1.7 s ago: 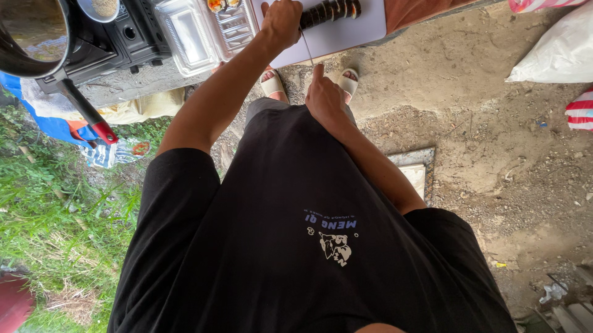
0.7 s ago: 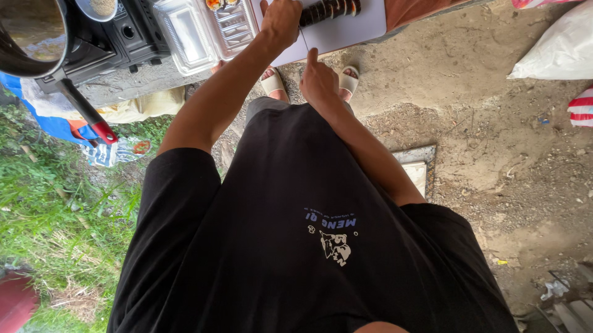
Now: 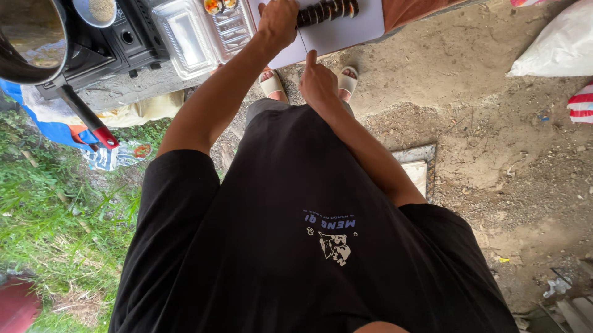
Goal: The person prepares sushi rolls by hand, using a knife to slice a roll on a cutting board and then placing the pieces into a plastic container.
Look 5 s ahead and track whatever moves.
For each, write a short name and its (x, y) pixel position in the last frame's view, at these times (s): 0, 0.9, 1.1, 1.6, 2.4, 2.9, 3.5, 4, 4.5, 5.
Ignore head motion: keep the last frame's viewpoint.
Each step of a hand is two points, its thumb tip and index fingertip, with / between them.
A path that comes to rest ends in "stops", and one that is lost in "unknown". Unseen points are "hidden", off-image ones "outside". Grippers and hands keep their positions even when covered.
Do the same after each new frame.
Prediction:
knife with turquoise handle: (306, 49) (312, 61) (318, 75) (305, 62) (306, 62) (302, 54) (305, 56) (307, 63) (306, 59) (303, 51)
left hand: (289, 27)/(287, 16) (288, 29)/(289, 16) (298, 42)/(297, 4) (290, 36)/(283, 11) (283, 25)/(281, 15) (283, 27)/(283, 18) stops
right hand: (305, 77)/(315, 53) (308, 89)/(318, 71) (321, 101)/(328, 90) (306, 84)/(311, 75) (308, 86)/(313, 75) (302, 78)/(309, 61) (302, 83)/(310, 66) (306, 92)/(314, 75) (300, 92)/(311, 69) (297, 82)/(309, 56)

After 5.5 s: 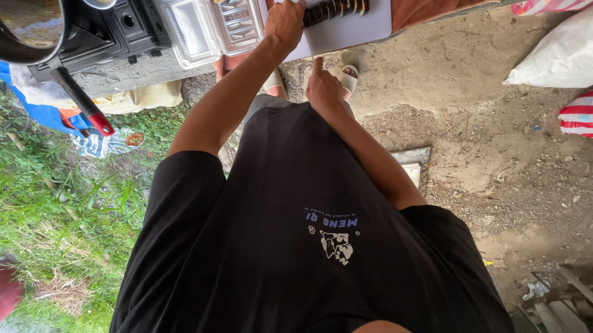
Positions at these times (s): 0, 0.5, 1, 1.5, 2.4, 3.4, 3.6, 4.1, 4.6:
knife with turquoise handle: (312, 55) (337, 82) outside outside outside outside outside hidden hidden
row of sushi slices: (320, 13) (320, 13) (320, 13) (320, 13) outside outside outside outside outside
row of sushi slices: (354, 6) (354, 6) (354, 6) (354, 6) outside outside outside hidden hidden
single sushi end slice: hidden (296, 21) (299, 8) outside stops
left hand: (292, 21)/(297, 8) (292, 23)/(294, 8) (300, 20)/outside (298, 33)/(282, 10) (299, 3)/outside (294, 0)/outside (301, 4)/outside outside outside
right hand: (310, 83)/(321, 60) (349, 107)/(353, 93) (404, 5)/(409, 2) outside outside (318, 6)/outside (319, 17)/outside (313, 15)/(333, 5) (312, 14)/(333, 4)

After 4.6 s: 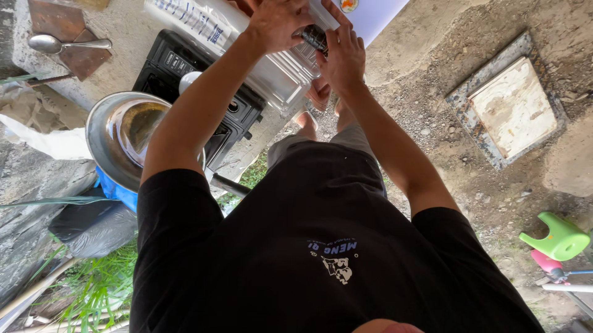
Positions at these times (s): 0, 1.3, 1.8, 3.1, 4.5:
row of sushi slices: (315, 38) (318, 37) (321, 41) (312, 34) (323, 48)
left hand: (301, 45)/(310, 25) (298, 40)/(309, 19) (309, 52)/(320, 35) (297, 41)/(308, 22) (310, 53)/(318, 37)
right hand: (318, 54)/(330, 34) (318, 58)/(334, 43) (318, 58)/(333, 41) (305, 55)/(319, 29) (317, 63)/(332, 43)

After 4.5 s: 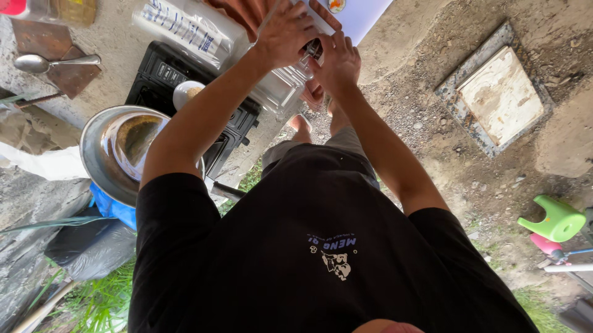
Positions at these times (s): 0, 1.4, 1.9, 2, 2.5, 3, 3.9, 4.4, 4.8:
row of sushi slices: (313, 46) (307, 41) (306, 43) (308, 41) (310, 44) (306, 43) (303, 32) (301, 28) (307, 34)
left hand: (302, 50)/(309, 33) (299, 49)/(306, 31) (297, 48)/(303, 29) (298, 47)/(304, 27) (301, 50)/(307, 33) (300, 53)/(310, 33) (295, 38)/(300, 14) (291, 36)/(301, 12) (296, 43)/(310, 18)
right hand: (310, 59)/(323, 38) (311, 57)/(324, 45) (307, 59)/(322, 30) (312, 61)/(325, 41) (310, 60)/(319, 39) (306, 57)/(315, 6) (301, 41)/(312, 24) (295, 38)/(309, 14) (308, 47)/(316, 27)

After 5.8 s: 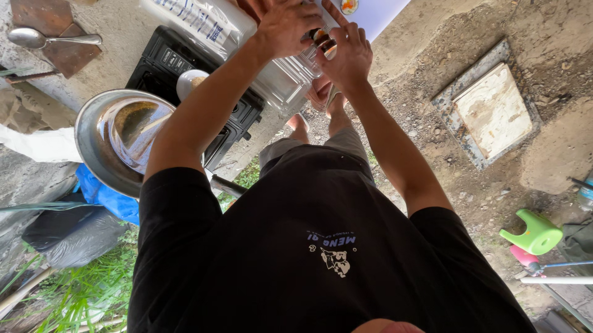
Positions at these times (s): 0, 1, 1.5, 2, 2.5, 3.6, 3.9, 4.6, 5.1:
row of sushi slices: (322, 39) (326, 38) (325, 39) (327, 37) (315, 61) (308, 65) stops
row of sushi slices: hidden hidden hidden hidden outside outside outside (390, 2) (385, 20)
left hand: (310, 44)/(320, 25) (318, 43)/(321, 26) (316, 45)/(323, 27) (318, 40)/(327, 19) (315, 36)/(312, 16) outside outside (412, 1)/(381, 17) (405, 18)/(369, 33)
right hand: (321, 50)/(334, 40) (330, 52)/(342, 39) (326, 53)/(336, 36) (328, 54)/(340, 35) (374, 28)/(375, 6) outside outside outside outside/(370, 20)

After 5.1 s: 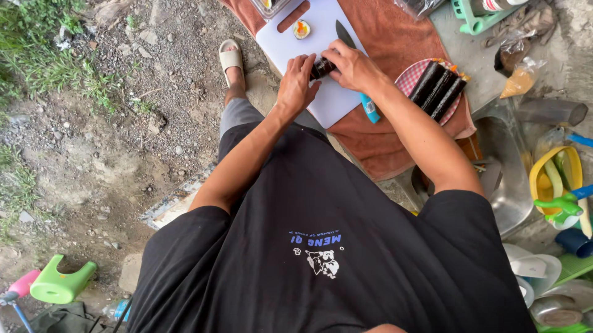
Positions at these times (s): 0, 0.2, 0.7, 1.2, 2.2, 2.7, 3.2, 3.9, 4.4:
row of sushi slices: (267, 3) (267, 3) (267, 3) (267, 3) (267, 3) (281, 8) (286, 16) (295, 30) (295, 30)
row of sushi slices: (322, 68) (321, 68) (286, 15) (285, 8) (289, 2) outside outside (286, 9) (287, 11)
left hand: (317, 83)/(314, 54) (316, 83)/(317, 58) (283, 31)/(278, 5) (285, 25)/(279, 2) (283, 19)/(279, 1) (284, 28)/(281, 16) (286, 34)/(282, 10) (284, 19)/(279, 6) (281, 29)/(273, 11)
right hand: (332, 75)/(323, 55) (330, 75)/(319, 57) (298, 19)/outside (301, 10)/outside (305, 4)/outside (317, 1)/outside (308, 18)/(303, 9) (300, 8)/outside (303, 8)/outside

